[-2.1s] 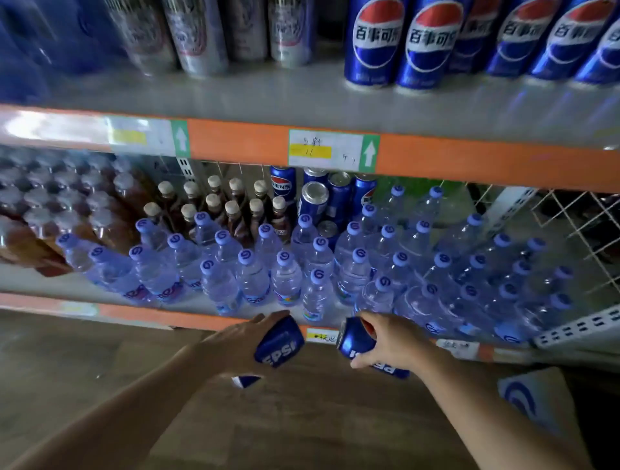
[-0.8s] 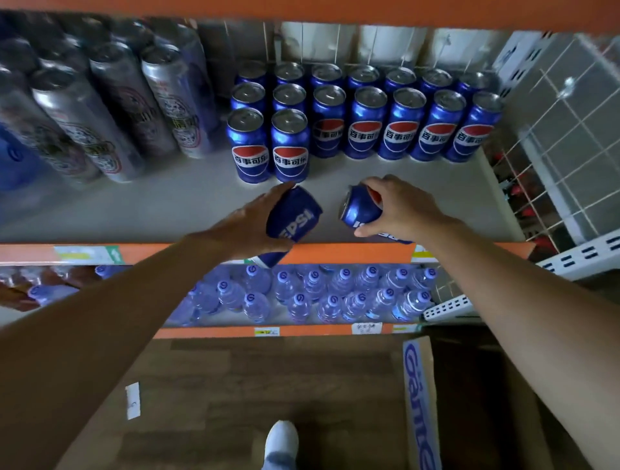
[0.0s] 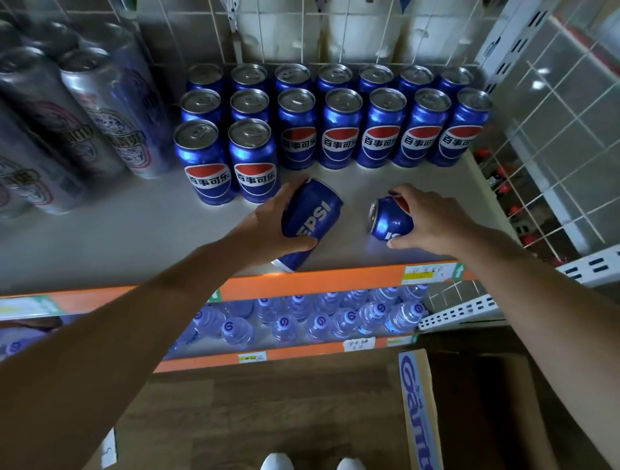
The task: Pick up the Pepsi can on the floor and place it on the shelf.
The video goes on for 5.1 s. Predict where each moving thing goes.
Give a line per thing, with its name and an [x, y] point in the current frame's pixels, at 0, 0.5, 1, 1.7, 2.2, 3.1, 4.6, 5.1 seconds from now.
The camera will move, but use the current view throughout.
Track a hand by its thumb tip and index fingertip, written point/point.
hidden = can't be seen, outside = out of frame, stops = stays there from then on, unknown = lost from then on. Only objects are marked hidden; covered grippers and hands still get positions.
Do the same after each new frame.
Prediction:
blue Pepsi can: [307, 222] [327, 206] [334, 196] [336, 203] [333, 201] [330, 188] [302, 161] [302, 158]
blue Pepsi can: [405, 220] [418, 224] stops
left hand: [313, 241]/[309, 174] [342, 219]/[309, 159] [339, 202]/[325, 176] [325, 177]/[325, 176] [325, 177]/[334, 178] [282, 248]/[275, 219] [278, 262]/[266, 234] [278, 261]/[267, 234]
right hand: [386, 244]/[393, 193] [397, 186]/[401, 168] [340, 231]/[334, 200] [314, 243]/[352, 198] [318, 245]/[335, 196] [319, 218]/[325, 193] [291, 196]/[315, 155] [300, 194]/[329, 151]

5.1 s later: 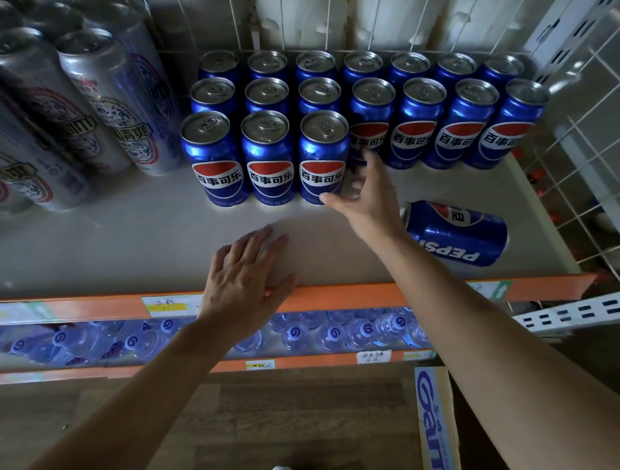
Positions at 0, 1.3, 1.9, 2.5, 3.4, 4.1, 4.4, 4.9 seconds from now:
blue Pepsi can: [455, 233] [437, 207] [405, 220] [411, 231] [411, 230] [415, 194] [391, 175] [374, 167]
left hand: [292, 272]/[281, 241] [410, 213]/[376, 182] [392, 194]/[385, 171] [422, 215]/[400, 166] [428, 201]/[432, 181] [330, 259]/[316, 221] [313, 269]/[300, 237] [308, 271]/[303, 232]
right hand: [318, 197]/[353, 149] [415, 238]/[458, 200] [398, 256]/[439, 194] [402, 293]/[407, 239] [387, 277]/[405, 224] [384, 232]/[416, 192] [363, 216]/[395, 172] [350, 207]/[377, 164]

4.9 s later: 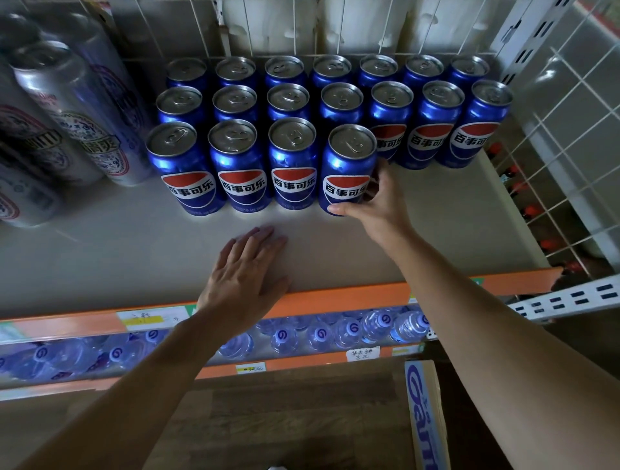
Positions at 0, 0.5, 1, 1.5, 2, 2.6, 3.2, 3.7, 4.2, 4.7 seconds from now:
left hand: [285, 277]/[280, 238] [285, 276]/[280, 238] [284, 276]/[280, 239] [285, 276]/[280, 237] [285, 276]/[281, 237] [251, 229]/[250, 200] [241, 172]/[240, 113] [242, 169]/[235, 112] [179, 155]/[161, 115] [181, 164]/[167, 117]
right hand: [324, 212]/[351, 167] [328, 204]/[350, 155] [329, 204]/[351, 153] [322, 201]/[355, 160] [295, 154]/[329, 89] [278, 156]/[297, 102] [340, 156]/[357, 115] [340, 156]/[358, 113] [332, 150]/[368, 110] [329, 160]/[366, 116]

